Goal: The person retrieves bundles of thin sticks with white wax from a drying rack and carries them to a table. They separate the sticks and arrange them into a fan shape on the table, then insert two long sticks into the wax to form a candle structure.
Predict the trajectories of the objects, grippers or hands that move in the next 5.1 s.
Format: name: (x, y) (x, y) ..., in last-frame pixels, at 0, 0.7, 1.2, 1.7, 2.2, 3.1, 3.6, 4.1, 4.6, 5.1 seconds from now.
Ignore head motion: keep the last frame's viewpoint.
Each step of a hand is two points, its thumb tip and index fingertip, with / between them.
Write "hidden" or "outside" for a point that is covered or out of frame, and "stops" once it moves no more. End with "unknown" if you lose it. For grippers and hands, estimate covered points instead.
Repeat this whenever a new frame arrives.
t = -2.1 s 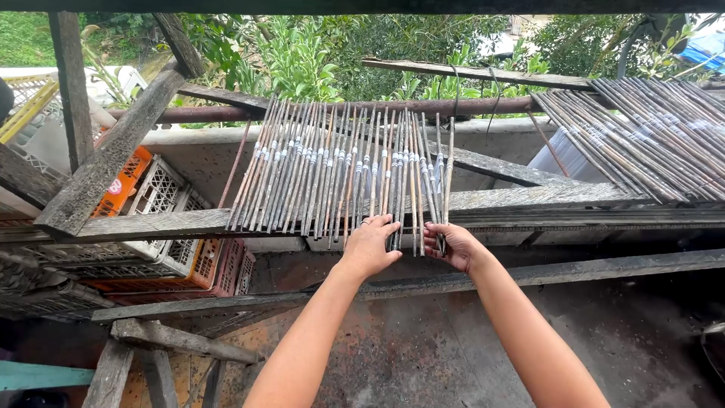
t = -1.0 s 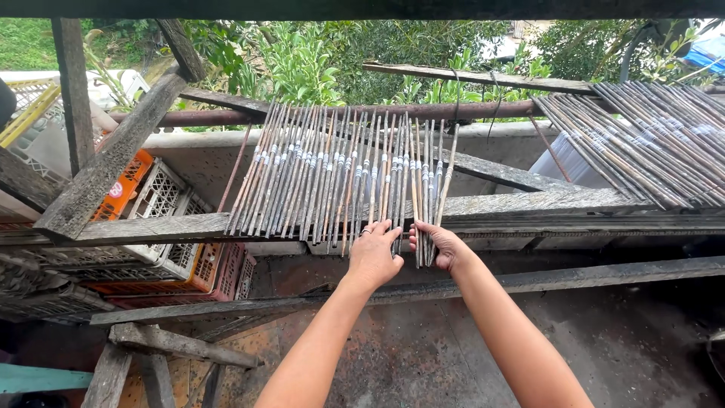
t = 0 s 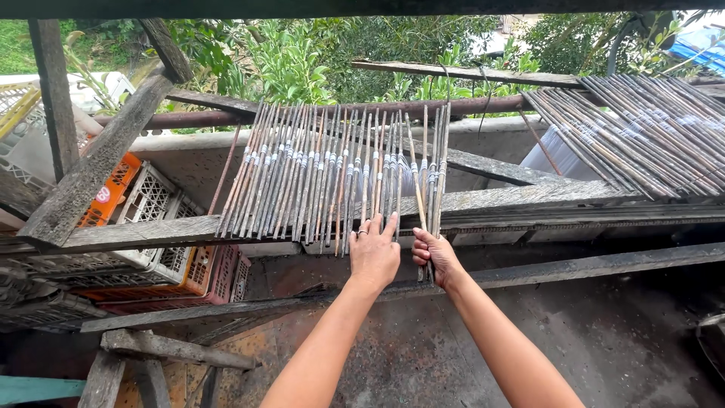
bundle of sticks with white candles: (431, 190) (431, 186) (454, 177) (443, 189) (434, 191) (457, 170) outside outside hidden hidden
left hand: (389, 246)/(393, 218) (401, 243)/(402, 214) (397, 241)/(401, 214) (428, 199)/(424, 202) (441, 206)/(424, 218) (480, 190)/(475, 196) outside unknown
right hand: (412, 227)/(423, 236) (418, 217)/(426, 222) (437, 222)/(445, 224) (431, 231)/(441, 234) (419, 242)/(430, 240) (542, 234)/(529, 238) (416, 368)/(318, 339) outside unknown

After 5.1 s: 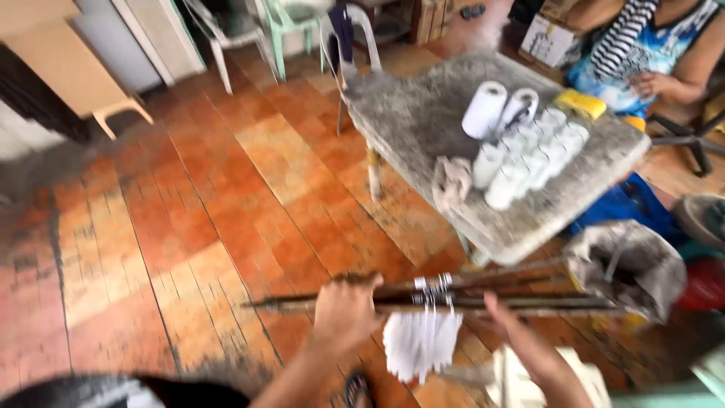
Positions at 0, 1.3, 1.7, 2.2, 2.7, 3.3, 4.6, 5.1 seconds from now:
bundle of sticks with white candles: (426, 315) (342, 3) (374, 12) (401, 3) outside (462, 62) (458, 53) (455, 64)
left hand: (384, 307)/(375, 293) outside outside outside outside (455, 50)/(457, 49) (460, 51)/(476, 52) (459, 76)/(472, 75)
right hand: (489, 296)/(466, 291) (366, 42)/(372, 34) (378, 58)/(392, 57) (393, 53)/(400, 54) (411, 30)/(423, 30) (422, 88)/(431, 86) (457, 70)/(455, 83) (450, 77)/(455, 86)

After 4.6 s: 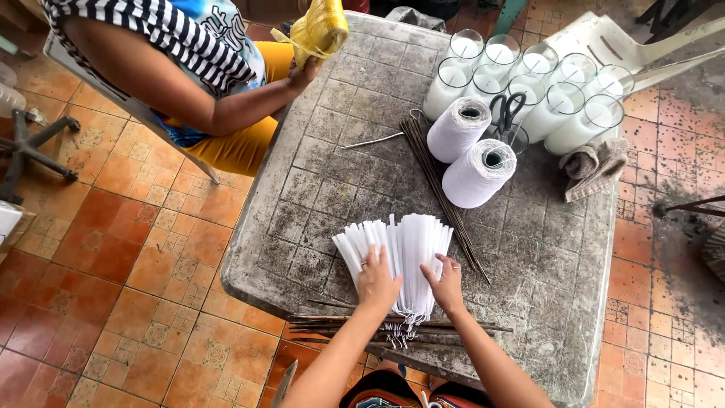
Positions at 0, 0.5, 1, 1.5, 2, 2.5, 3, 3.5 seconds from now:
left hand: (403, 279)/(383, 249) (435, 256)/(402, 241) (418, 254)/(407, 246) (397, 255)/(384, 244) (393, 249)/(392, 236) (414, 258)/(392, 241) (411, 252)/(398, 251) (395, 246)/(364, 222)
right hand: (420, 267)/(439, 258) (427, 276)/(440, 256) (411, 259)/(412, 252) (396, 265)/(401, 271) (396, 264)/(425, 254) (404, 271)/(406, 265) (405, 264)/(409, 266) (408, 257)/(436, 233)

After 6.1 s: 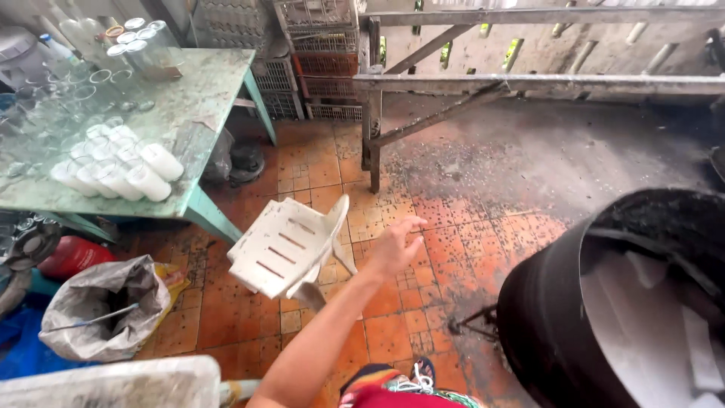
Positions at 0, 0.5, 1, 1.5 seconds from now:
left hand: (422, 242)/(426, 229) (422, 39)/(425, 33) outside outside
right hand: (502, 394)/(500, 386) (460, 154)/(460, 153) (541, 26)/(538, 27) outside

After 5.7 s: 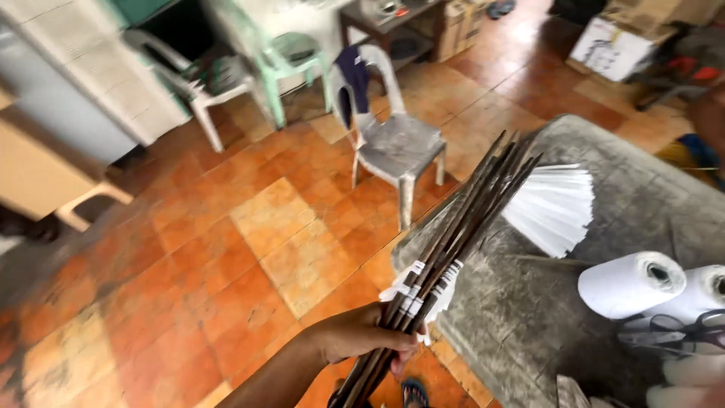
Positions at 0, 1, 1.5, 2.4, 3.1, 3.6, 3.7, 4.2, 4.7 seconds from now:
bundle of sticks with white candles: (421, 289) (447, 95) (507, 90) (558, 183) (568, 179) (565, 179) (568, 174) (558, 183) (553, 188)
left hand: (418, 344)/(425, 339) (423, 90)/(431, 89) (509, 62)/(515, 68) (534, 155)/(537, 158) (550, 152)/(549, 151) (538, 145)/(546, 147) (541, 139)/(551, 145) (541, 138)/(531, 140) (537, 133)/(526, 136)

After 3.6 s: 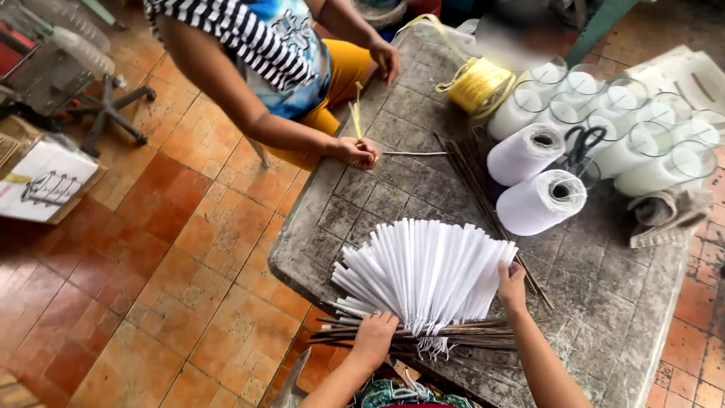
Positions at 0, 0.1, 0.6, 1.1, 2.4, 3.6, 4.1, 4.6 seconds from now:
bundle of sticks with white candles: (426, 289) (426, 290) (426, 293) (428, 294) (426, 293) (429, 293) (428, 285) (430, 275)
left hand: (387, 335)/(393, 326) (392, 341)/(391, 322) (351, 323)/(350, 331) (350, 333)/(342, 340) (336, 373)/(336, 361) (353, 300)/(338, 291) (371, 276)/(364, 272) (379, 250)/(359, 241)
right hand: (502, 262)/(513, 264) (492, 268)/(508, 271) (485, 273)/(506, 274) (487, 270)/(506, 276) (495, 269)/(502, 274) (491, 276)/(504, 281) (466, 267)/(487, 279) (500, 260)/(507, 267)

